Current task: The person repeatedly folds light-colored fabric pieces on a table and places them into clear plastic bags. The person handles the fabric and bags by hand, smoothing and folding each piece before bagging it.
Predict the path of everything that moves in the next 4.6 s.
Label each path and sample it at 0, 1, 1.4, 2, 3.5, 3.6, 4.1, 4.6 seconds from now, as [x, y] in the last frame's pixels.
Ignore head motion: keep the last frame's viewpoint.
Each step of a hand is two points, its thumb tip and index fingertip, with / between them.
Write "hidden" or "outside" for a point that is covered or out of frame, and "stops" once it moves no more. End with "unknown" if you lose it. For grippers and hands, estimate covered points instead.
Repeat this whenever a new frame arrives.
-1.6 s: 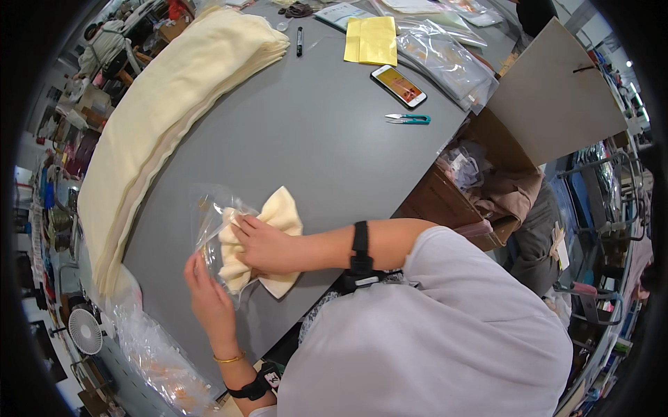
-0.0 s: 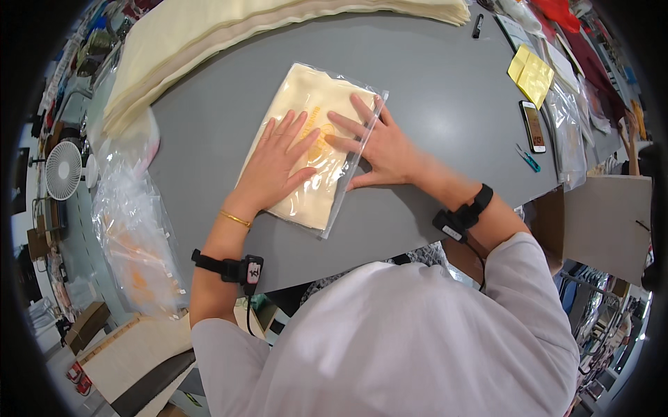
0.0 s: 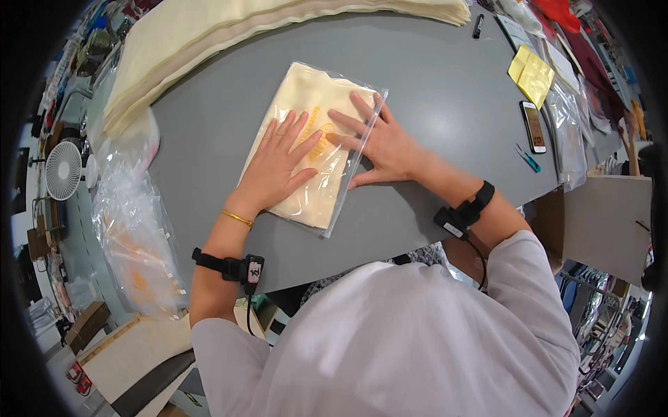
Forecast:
cream fabric piece: [308, 146] [313, 149] [319, 149] [316, 152] [308, 189] [309, 198] [228, 305] [223, 340]
clear plastic bag with orange logo: [312, 147] [316, 150] [322, 150] [319, 152] [309, 191] [311, 200] [229, 302] [224, 339]
left hand: [311, 171]/[315, 133] [344, 168]/[340, 131] [330, 206]/[330, 189] [361, 80]/[362, 80] [316, 261]/[305, 223] [318, 272]/[301, 237] [256, 325]/[227, 315] [230, 346]/[226, 335]
right hand: [352, 185]/[333, 137] [369, 162]/[372, 133] [385, 118]/[389, 103] [368, 126]/[379, 129] [375, 164]/[392, 137] [334, 175]/[347, 152] [242, 325]/[232, 305] [297, 177]/[304, 181]

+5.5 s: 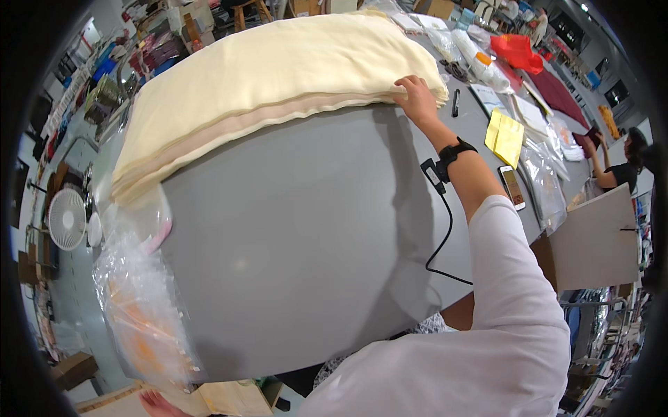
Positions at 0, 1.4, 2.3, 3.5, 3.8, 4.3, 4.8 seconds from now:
cream fabric piece: [266, 68] [296, 231] [323, 250] [300, 281] [304, 256] [274, 86] [278, 126]
left hand: [147, 397]/[137, 390] [107, 230]/[106, 228] [323, 143]/[332, 133] [322, 226]/[320, 225] [248, 278]/[243, 265] unknown
right hand: [397, 92]/[399, 89] [463, 190]/[471, 183] [491, 242]/[494, 231] [360, 222]/[354, 222] [408, 158]/[405, 150] [588, 86]/[580, 74] unknown

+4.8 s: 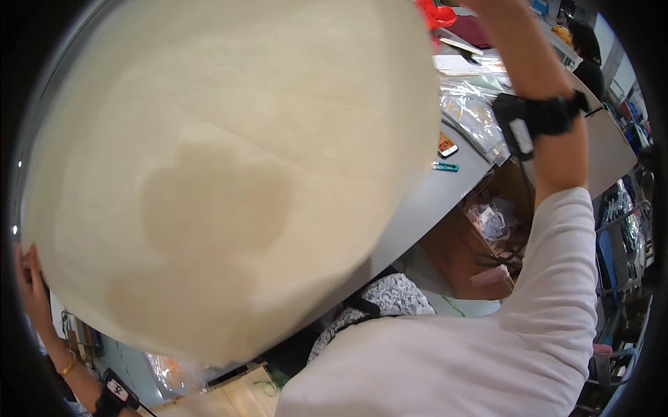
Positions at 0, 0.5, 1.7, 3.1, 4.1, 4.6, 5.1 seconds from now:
cream fabric piece: [230, 172] [275, 226] [290, 253] [291, 220] [329, 219] [324, 224] [275, 260]
right hand: outside [292, 90]/[295, 80] [378, 184]/[378, 186] [346, 177]/[355, 170] [420, 149]/[441, 130] [390, 176]/[393, 174] [245, 240]/[244, 232]

